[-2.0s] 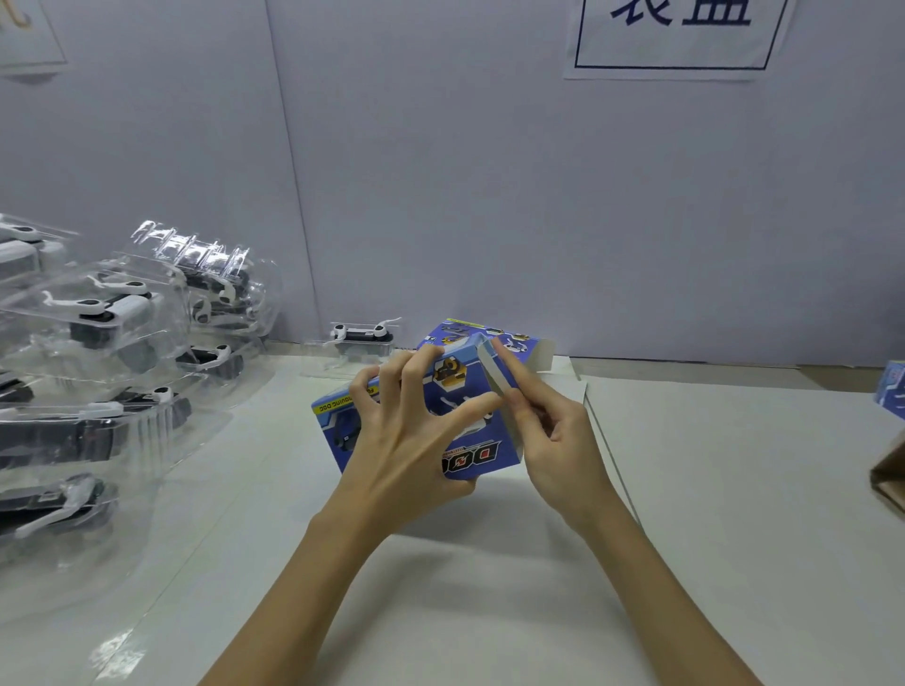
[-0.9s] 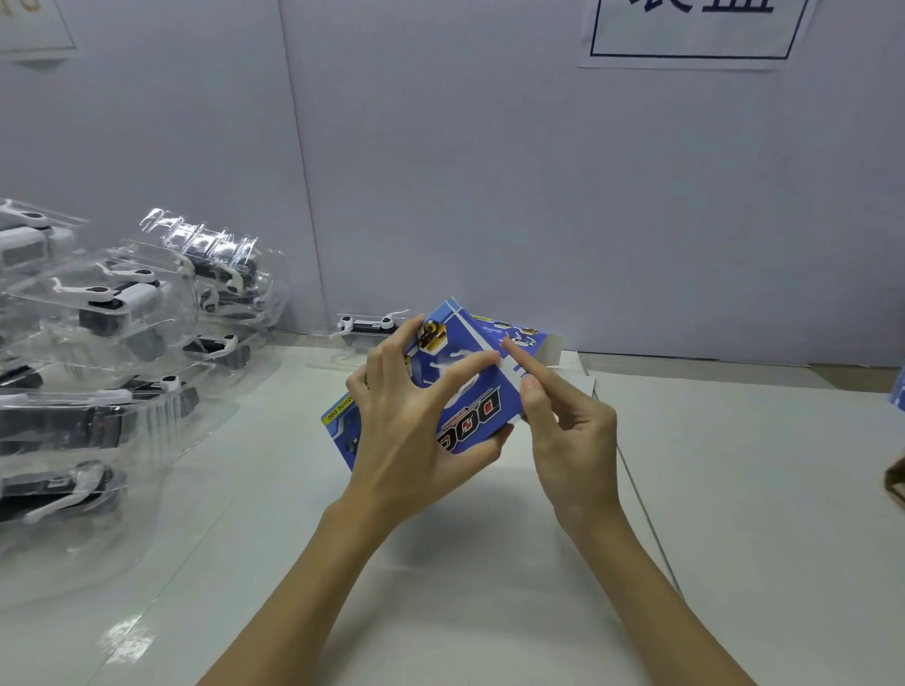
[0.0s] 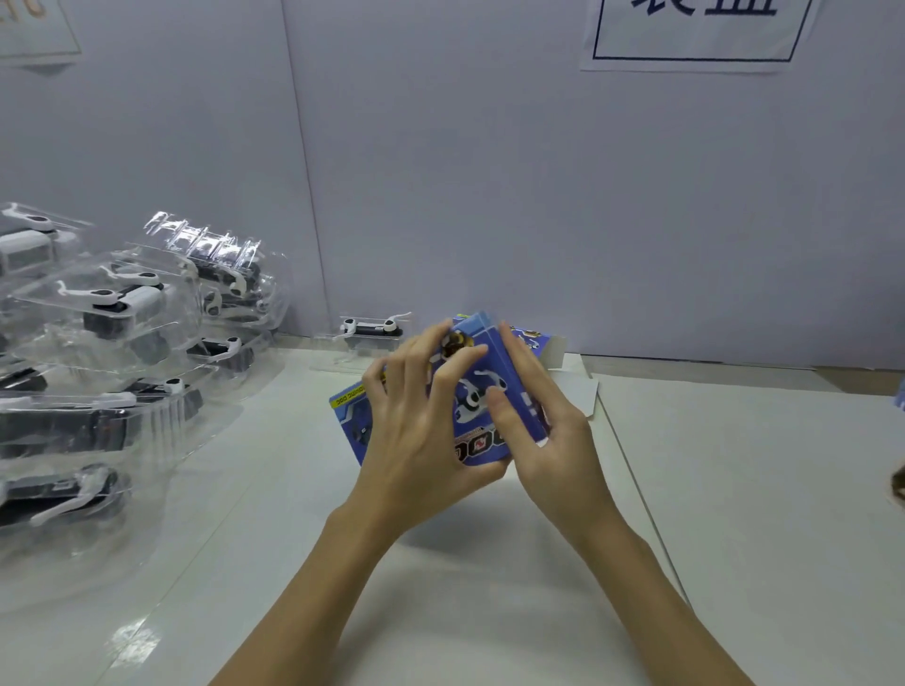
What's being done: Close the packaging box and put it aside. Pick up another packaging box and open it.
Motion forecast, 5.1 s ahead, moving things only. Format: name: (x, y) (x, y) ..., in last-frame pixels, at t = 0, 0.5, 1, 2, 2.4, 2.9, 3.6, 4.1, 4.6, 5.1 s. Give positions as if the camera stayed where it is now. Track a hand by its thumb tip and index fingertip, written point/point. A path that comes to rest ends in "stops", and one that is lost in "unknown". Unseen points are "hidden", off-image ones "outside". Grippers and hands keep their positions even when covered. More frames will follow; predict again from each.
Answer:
blue DOG toy box: (441, 403) (438, 399) (480, 385) (495, 411) (475, 403) (471, 397) outside hidden hidden hidden
blue DOG toy box: hidden hidden hidden (746, 413) (746, 413) (746, 413) (713, 442) (698, 455) (554, 422) (500, 445)
left hand: (514, 441)/(474, 343) (516, 432)/(456, 335) (493, 406)/(432, 319) (439, 383)/(455, 371) (414, 368)/(427, 360) (394, 362)/(414, 372) (341, 351)/(393, 374) (379, 360)/(423, 392) (517, 481)/(502, 364) (450, 360)/(430, 328)
right hand: (494, 388)/(505, 327) (503, 400)/(515, 337) (499, 406)/(528, 353) (552, 379)/(541, 360) (531, 394)/(525, 371) (530, 395)/(536, 378) (853, 256)/(844, 276) (685, 376)/(765, 364) (597, 364)/(584, 385) (553, 360)/(562, 301)

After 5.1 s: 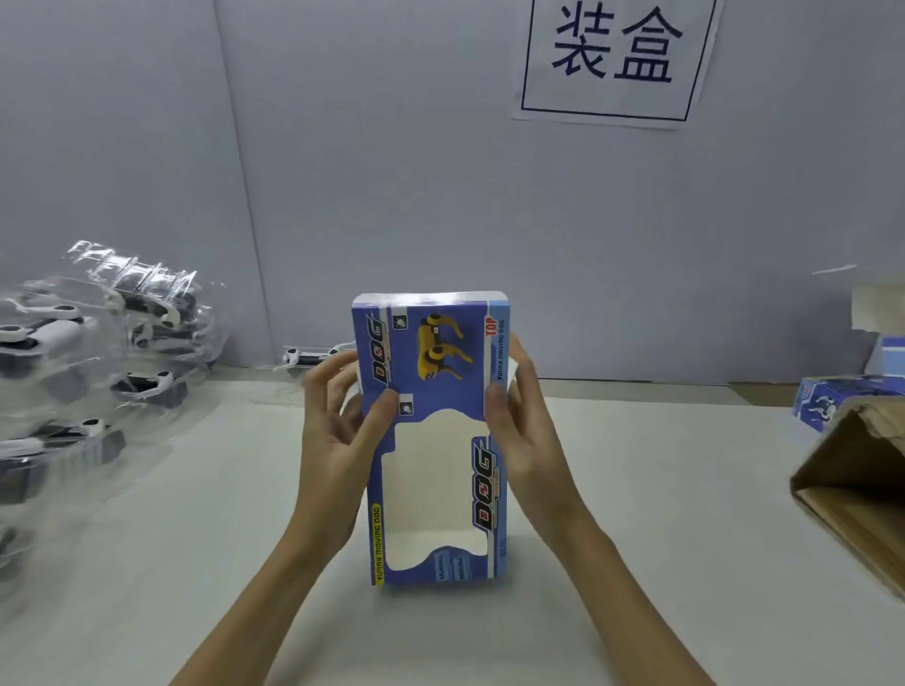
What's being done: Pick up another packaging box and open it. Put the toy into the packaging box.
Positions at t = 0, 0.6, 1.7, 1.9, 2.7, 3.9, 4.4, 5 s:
blue DOG toy box: (436, 474) (439, 483) (433, 475) (445, 484) (444, 482) hidden hidden (343, 428)
toy robot dog in clear tray: (35, 460) (35, 460) (35, 460) (35, 460) (35, 460) (35, 460) outside (464, 354)
left hand: (384, 392)/(365, 361) (417, 414)/(402, 386) (425, 419)/(387, 352) (425, 413)/(408, 387) (432, 422)/(369, 370) unknown
right hand: (482, 389)/(492, 332) (462, 408)/(469, 381) (492, 393)/(475, 367) (488, 403)/(482, 382) (467, 418)/(502, 382) (38, 548)/(56, 407) outside/(30, 452) (477, 399)/(500, 373)

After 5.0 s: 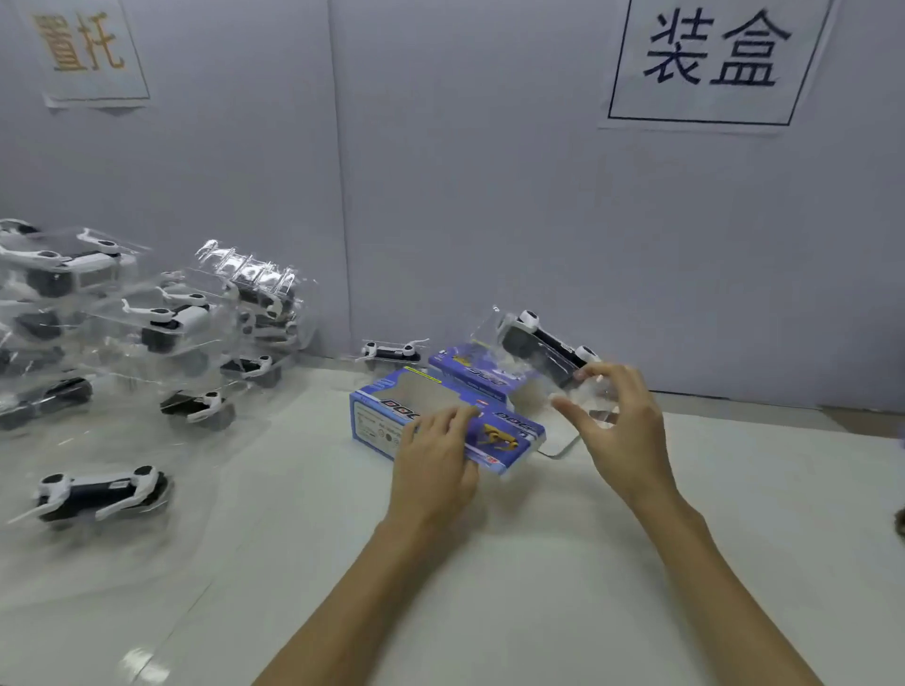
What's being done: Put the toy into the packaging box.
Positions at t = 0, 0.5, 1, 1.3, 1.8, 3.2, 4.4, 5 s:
blue DOG toy box: (421, 417) (368, 408) (363, 409) (369, 392) (369, 404) (394, 399) (428, 425) (438, 439)
toy robot dog in clear tray: (549, 354) (501, 449) (497, 422) (467, 441) (470, 451) (499, 448) (490, 470) (439, 412)
left hand: (462, 454)/(474, 415) (397, 377)/(374, 423) (412, 394)/(400, 435) (418, 394)/(408, 437) (423, 401)/(423, 421) (423, 446)/(434, 408) (479, 433)/(479, 438) (485, 412)/(501, 402)
right hand: (553, 399)/(578, 375) (536, 485)/(536, 443) (504, 470)/(515, 439) (460, 495)/(474, 464) (447, 491)/(482, 459) (525, 458)/(527, 421) (507, 451)/(520, 423) (488, 454)/(507, 408)

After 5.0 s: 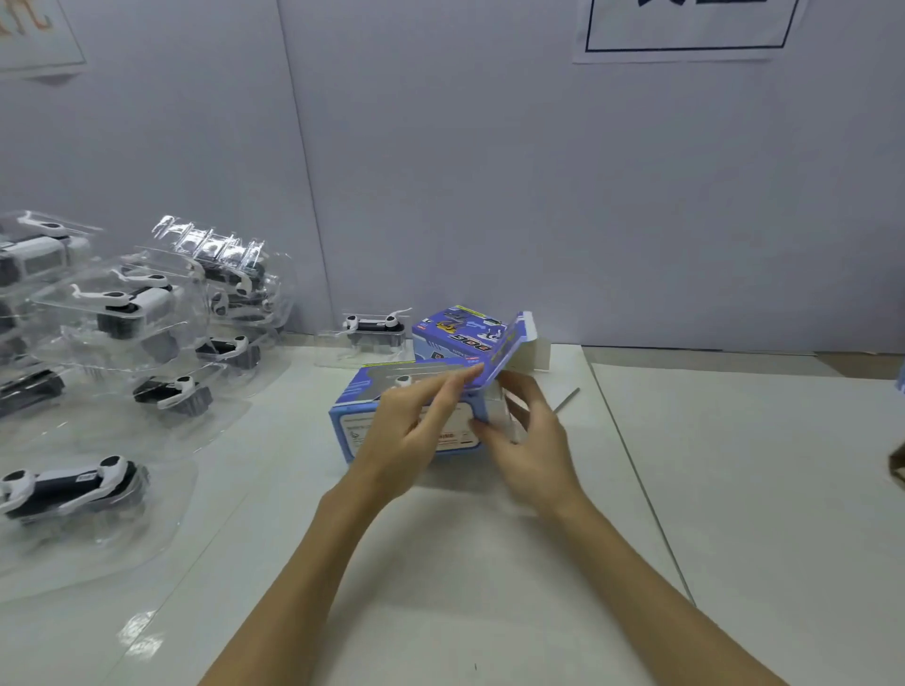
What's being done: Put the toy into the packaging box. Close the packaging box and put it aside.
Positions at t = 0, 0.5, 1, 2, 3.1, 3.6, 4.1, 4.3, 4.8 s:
blue DOG toy box: (417, 410) (484, 404) (519, 427) (520, 428) (449, 428) (461, 415) (450, 412) (442, 414) (440, 417)
toy robot dog in clear tray: (421, 382) (477, 384) (510, 419) (513, 446) hidden hidden hidden hidden hidden
left hand: (462, 378)/(481, 368) (447, 414)/(420, 386) (490, 399)/(450, 326) (490, 368)/(489, 336) (535, 435)/(506, 358) (517, 443)/(474, 342) (526, 475)/(483, 339) (526, 468)/(477, 335) (528, 462)/(499, 355)
right hand: (472, 422)/(489, 374) (540, 365)/(561, 331) (550, 351)/(582, 295) (571, 341)/(563, 337) (573, 334)/(511, 359) (505, 372)/(511, 338) (511, 385)/(517, 332) (520, 374)/(511, 332) (530, 360)/(523, 317)

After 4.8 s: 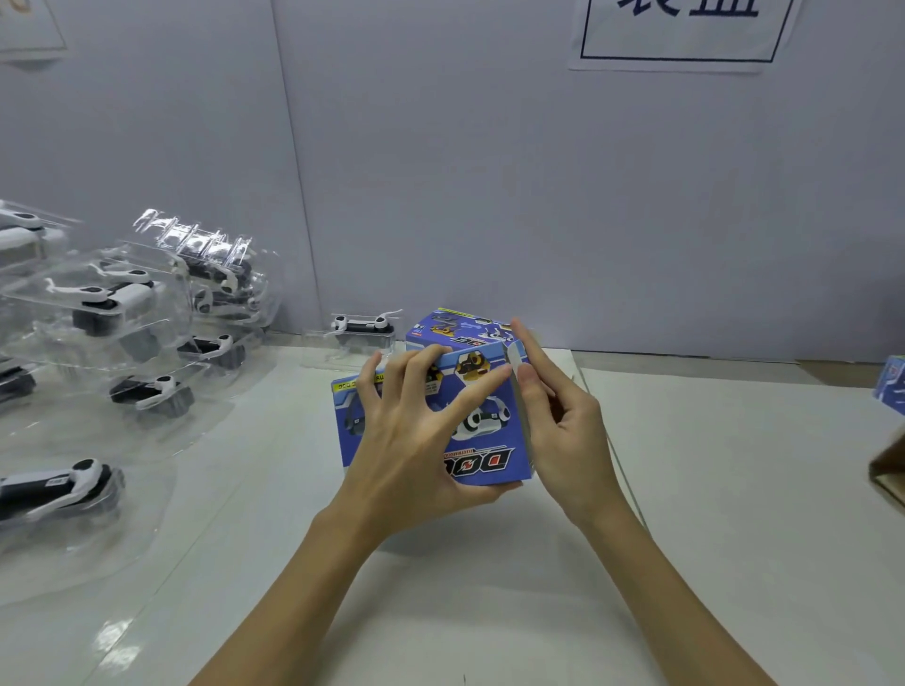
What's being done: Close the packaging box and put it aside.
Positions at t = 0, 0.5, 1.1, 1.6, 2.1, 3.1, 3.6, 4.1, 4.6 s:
blue DOG toy box: (431, 421) (428, 423) (431, 398) (418, 397) (416, 396) (410, 400) (429, 407) (488, 407) (459, 393)
left hand: (520, 468)/(492, 359) (524, 470)/(487, 382) (510, 437)/(476, 345) (502, 426)/(472, 353) (498, 422)/(470, 358) (501, 416)/(450, 328) (523, 441)/(461, 328) (501, 458)/(479, 367) (380, 355)/(393, 382)
right hand: (523, 366)/(517, 321) (514, 372)/(507, 326) (526, 367)/(517, 319) (502, 387)/(487, 341) (498, 388)/(486, 332) (467, 404)/(474, 336) (478, 394)/(491, 326) (546, 371)/(543, 330) (533, 427)/(526, 374)

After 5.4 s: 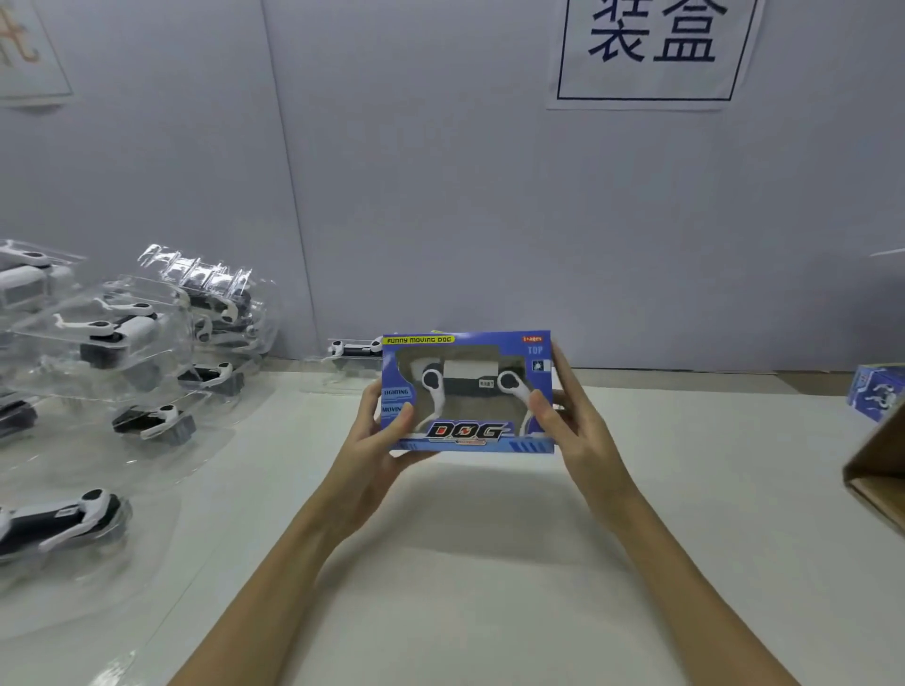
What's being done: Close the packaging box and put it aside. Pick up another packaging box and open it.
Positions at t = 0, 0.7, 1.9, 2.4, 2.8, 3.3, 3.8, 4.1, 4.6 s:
blue DOG toy box: (467, 392) outside hidden hidden hidden hidden hidden hidden hidden
blue DOG toy box: (463, 355) (463, 355) (448, 388) (502, 392) (505, 422) (513, 430) (514, 437) (510, 438) (433, 409)
toy robot dog in clear tray: (472, 386) outside hidden hidden hidden hidden hidden hidden hidden
left hand: (416, 409)/(412, 380) (372, 391)/(403, 389) (476, 463)/(465, 373) (480, 372)/(433, 316) (492, 389)/(471, 342) (475, 356)/(471, 360) (487, 375)/(472, 353) (499, 388)/(464, 344) (500, 435)/(471, 356)
right hand: (537, 395)/(552, 342) (846, 329)/(829, 346) (516, 373)/(526, 358) (550, 362)/(576, 302) (544, 361)/(533, 345) (536, 361)/(540, 354) (547, 369)/(545, 343) (544, 359)/(552, 338) (543, 364)/(524, 361)

